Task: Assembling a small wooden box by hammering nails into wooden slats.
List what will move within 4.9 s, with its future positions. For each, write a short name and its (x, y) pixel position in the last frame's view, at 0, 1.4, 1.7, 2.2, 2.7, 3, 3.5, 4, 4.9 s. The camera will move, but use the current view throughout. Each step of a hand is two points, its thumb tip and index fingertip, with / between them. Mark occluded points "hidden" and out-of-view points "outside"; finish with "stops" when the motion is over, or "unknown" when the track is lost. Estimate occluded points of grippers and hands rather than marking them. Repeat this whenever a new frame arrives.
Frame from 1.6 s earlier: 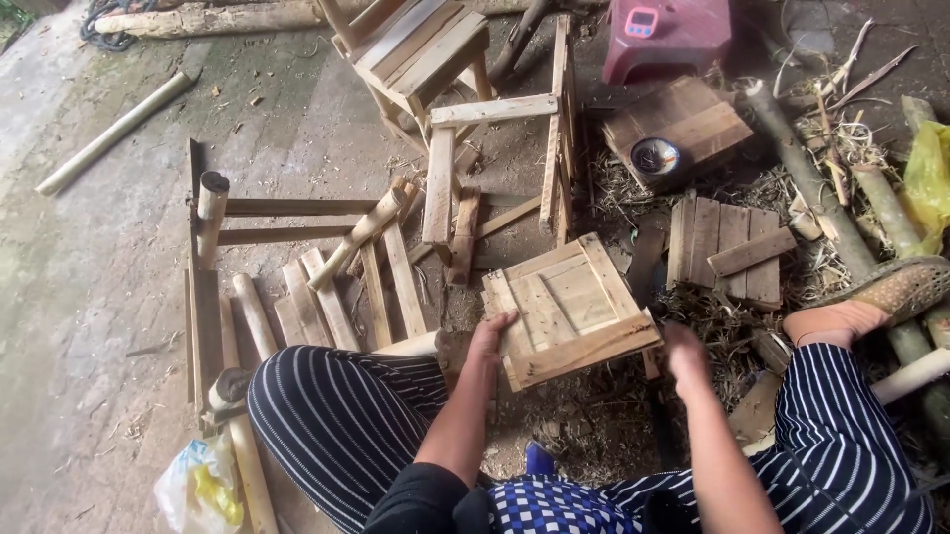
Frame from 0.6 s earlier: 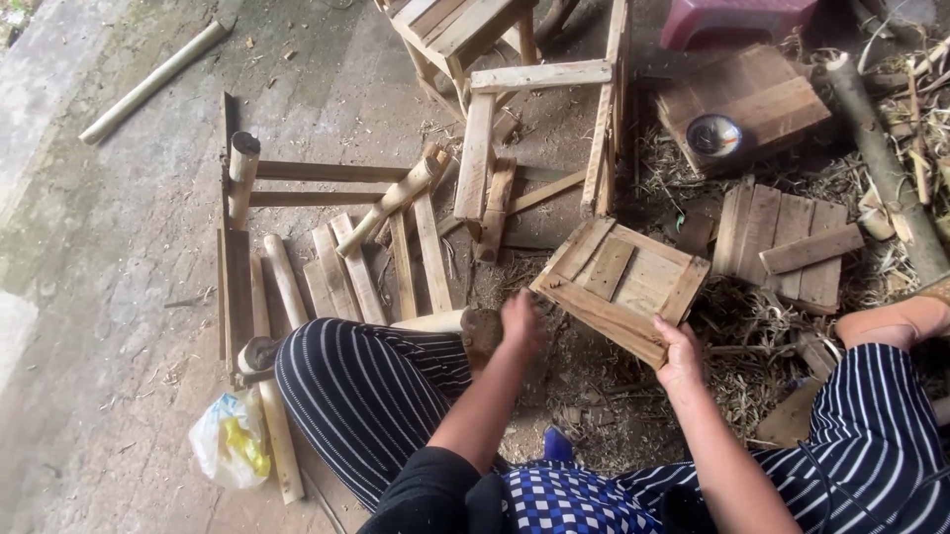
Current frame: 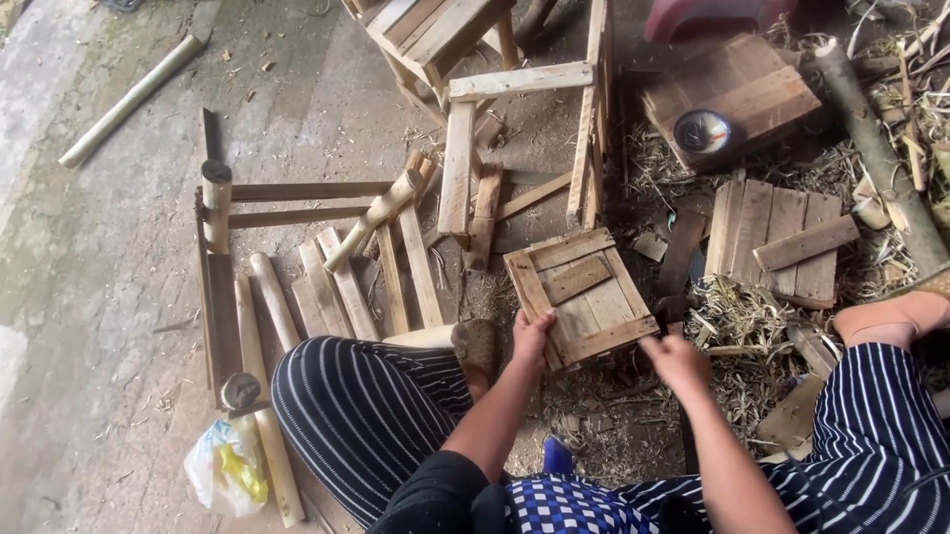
square slatted wooden panel: (580, 298) (565, 295) (567, 297) (566, 297) (563, 302) (564, 301) (575, 294) (523, 266) (527, 265)
claw hammer with black grip: (683, 378) (686, 298) (652, 290) (647, 284) (648, 287) (686, 269) (671, 279) (678, 289) (652, 289)
left hand: (554, 310)/(540, 307) (549, 309)/(521, 306) (546, 308)/(521, 307) (542, 307)/(518, 306) (538, 312)/(515, 312) (539, 311)/(513, 309) (553, 305)/(531, 305) (516, 296)/(492, 305) (521, 282)/(505, 297)
right hand: (639, 341)/(656, 358) (672, 296)/(673, 299) (647, 302)/(654, 295) (637, 291)/(645, 280) (642, 298)/(651, 286) (673, 272)/(684, 255) (663, 286)/(667, 273) (667, 293)/(673, 278) (642, 298)/(654, 281)

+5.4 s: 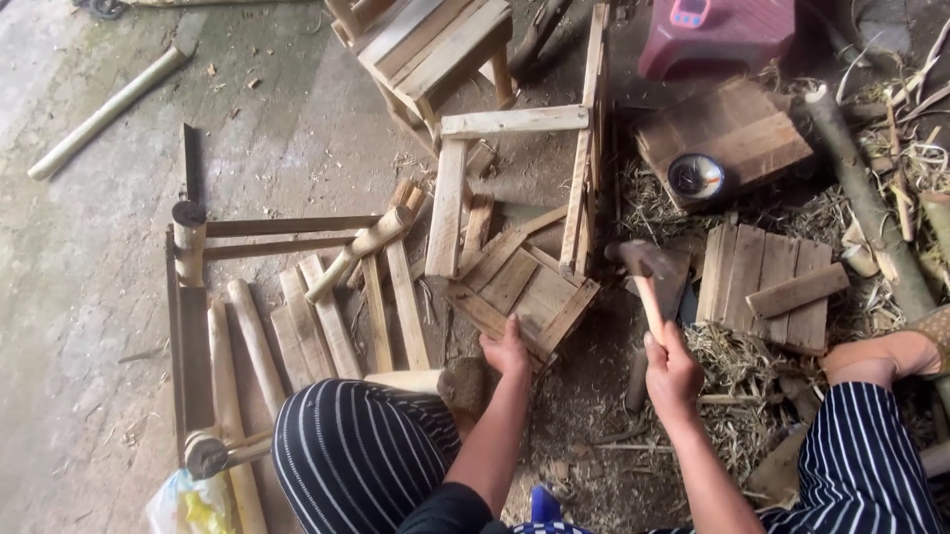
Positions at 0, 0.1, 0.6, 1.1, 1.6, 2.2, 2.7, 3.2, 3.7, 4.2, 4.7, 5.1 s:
square slatted wooden panel: (521, 295) (521, 290) (535, 286) (532, 276) (532, 275) (534, 277) (562, 298) (594, 333) (587, 329) (594, 340) stops
claw hammer with black grip: (656, 325) (667, 323) (659, 327) (642, 332) (645, 326) (672, 325) (698, 330) (690, 327) (639, 325) (626, 319) stops
left hand: (514, 312)/(496, 325) (514, 312)/(496, 327) (530, 305)/(510, 314) (529, 299)/(509, 308) (535, 298)/(515, 308) (532, 299)/(513, 309) (536, 314)/(522, 316) (569, 342)/(547, 324) (554, 321)/(529, 307) (565, 320)/(548, 301) (565, 315)/(543, 303) (565, 316)/(540, 305)
right hand: (649, 336)/(652, 325) (653, 329)/(659, 317) (647, 335)/(661, 317) (636, 343)/(641, 329) (640, 342)/(646, 327) (661, 329)/(671, 314) (690, 327)/(697, 310) (681, 326)/(687, 308) (632, 331)/(640, 313) (616, 331)/(626, 311) (627, 328)/(633, 309) (623, 335)/(625, 320)

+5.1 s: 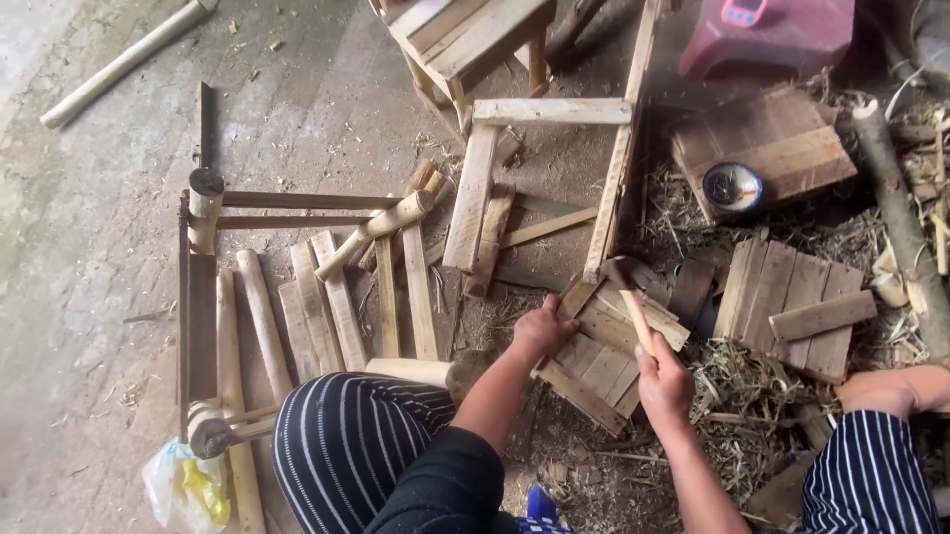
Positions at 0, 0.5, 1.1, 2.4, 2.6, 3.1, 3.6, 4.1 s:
claw hammer with black grip: (646, 337) (646, 338) (658, 331) (651, 338) (629, 335) (643, 340) (715, 369) (765, 380)
left hand: (579, 322)/(554, 308) (582, 325)/(555, 313) (585, 334)/(558, 320) (582, 334)/(554, 322) (582, 334)/(553, 323) (581, 333)/(552, 322) (590, 314)/(581, 309) (558, 323)/(566, 316)
right hand: (639, 348)/(642, 333) (632, 345)/(641, 331) (646, 342)/(658, 325) (636, 344)/(648, 330) (625, 340)/(629, 325) (630, 346)/(642, 330) (706, 364)/(711, 347) (753, 373)/(751, 365)

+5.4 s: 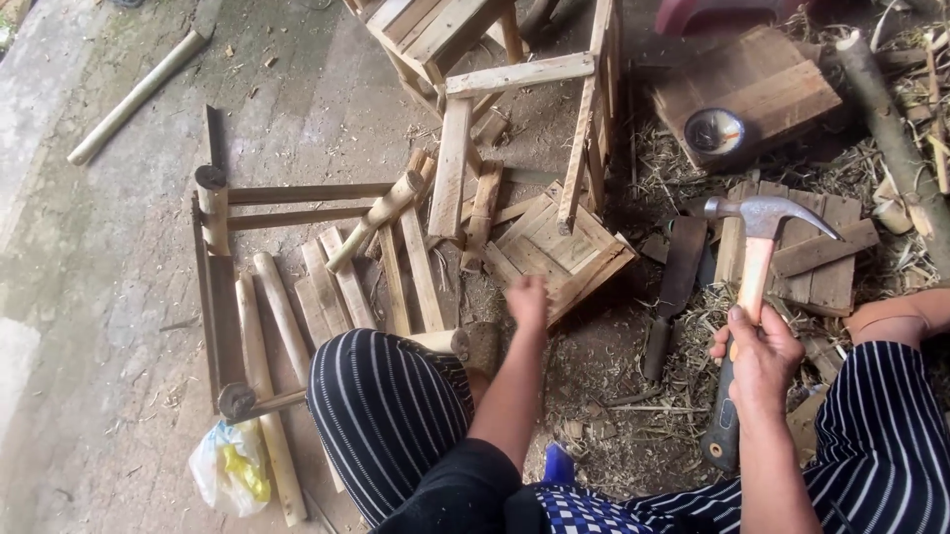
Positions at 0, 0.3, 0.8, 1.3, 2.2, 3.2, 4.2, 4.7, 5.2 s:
square slatted wooden panel: (560, 255) (560, 257) (561, 262) (538, 268) (542, 272) (542, 267) (545, 278) (590, 291) (612, 317)
claw hammer with black grip: (745, 316) (683, 316) (689, 326) (645, 356) (565, 248) (588, 233) (658, 332) outside outside
left hand: (539, 278)/(542, 280) (520, 293)/(516, 300) (532, 285)/(537, 283) (519, 297)/(515, 294) (522, 298)/(512, 296) (518, 297)/(513, 294) (516, 294)/(509, 293) (530, 306)/(531, 303) (521, 283)/(548, 296)
right hand: (734, 310)/(733, 302) (721, 311)/(717, 301) (716, 314)/(717, 302) (695, 303)/(698, 295) (657, 289)/(667, 273) (646, 297)/(655, 281) (674, 316)/(695, 303) (654, 337)/(685, 299) (673, 315)/(695, 284)

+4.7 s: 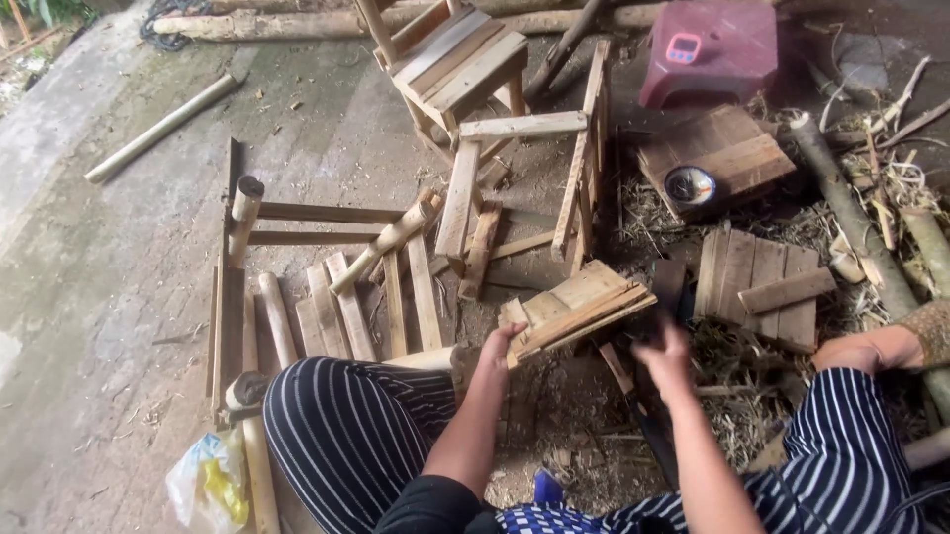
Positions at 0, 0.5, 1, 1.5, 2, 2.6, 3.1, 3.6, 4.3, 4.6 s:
square slatted wooden panel: (576, 311) (597, 323) (605, 352) (611, 353) (608, 343) (562, 315) (539, 313) (537, 310) (547, 303) (548, 313)
claw hammer with black grip: (635, 403) (635, 403) (635, 403) (635, 403) (635, 403) (635, 403) (641, 362) (643, 354) (649, 269) (635, 267)
left hand: (520, 324)/(520, 323) (514, 293)/(538, 309) (529, 306)/(525, 318) (526, 303)/(530, 311) (531, 296)/(534, 294) (495, 299)/(500, 301) (500, 304)/(492, 302) (501, 306)/(487, 305) (508, 308)/(499, 303) (521, 324)/(482, 319)
right hand: (635, 347)/(662, 313) (651, 314)/(669, 289) (690, 294)/(682, 309) (687, 302)/(697, 326) (680, 305)/(684, 312) (639, 343)/(635, 339) (641, 397)/(652, 398) (633, 407)/(641, 397) (691, 364)/(693, 357) (675, 382)/(664, 370)

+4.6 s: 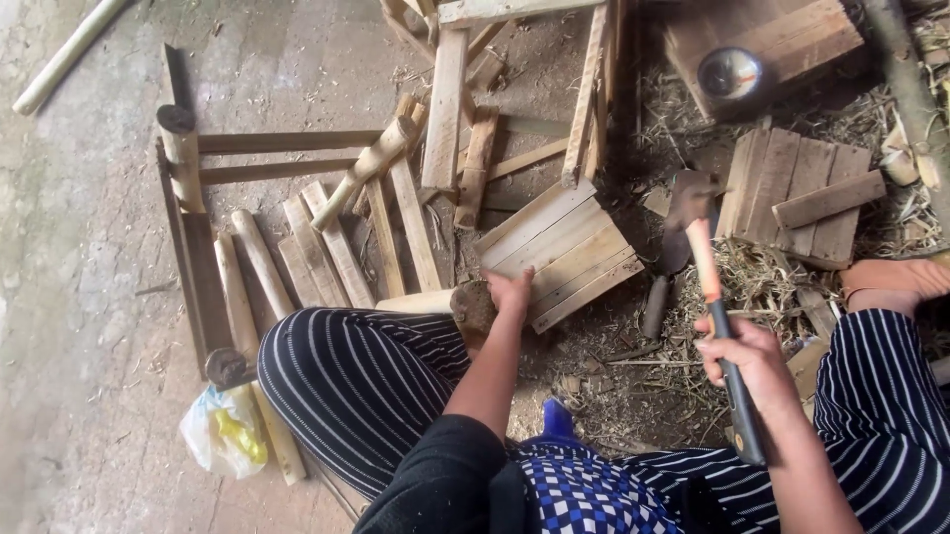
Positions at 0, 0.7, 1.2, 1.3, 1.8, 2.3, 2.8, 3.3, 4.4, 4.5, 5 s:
claw hammer with black grip: (718, 316) (726, 297) (684, 301) (677, 301) (684, 303) (684, 313) (693, 297) (697, 279) (713, 235) (702, 255) (649, 326)
left hand: (530, 270)/(487, 267) (595, 284)/(568, 237) (592, 291)/(599, 256) stops
right hand: (708, 343)/(696, 328) (689, 341)/(719, 316) (665, 334)/(678, 310) (659, 330)/(669, 309) (671, 333)/(675, 314) (676, 342)/(676, 328) (688, 319)/(683, 314) (718, 292)/(698, 265) (785, 230)/(779, 236) (742, 273)/(728, 271) (639, 391)/(653, 342)

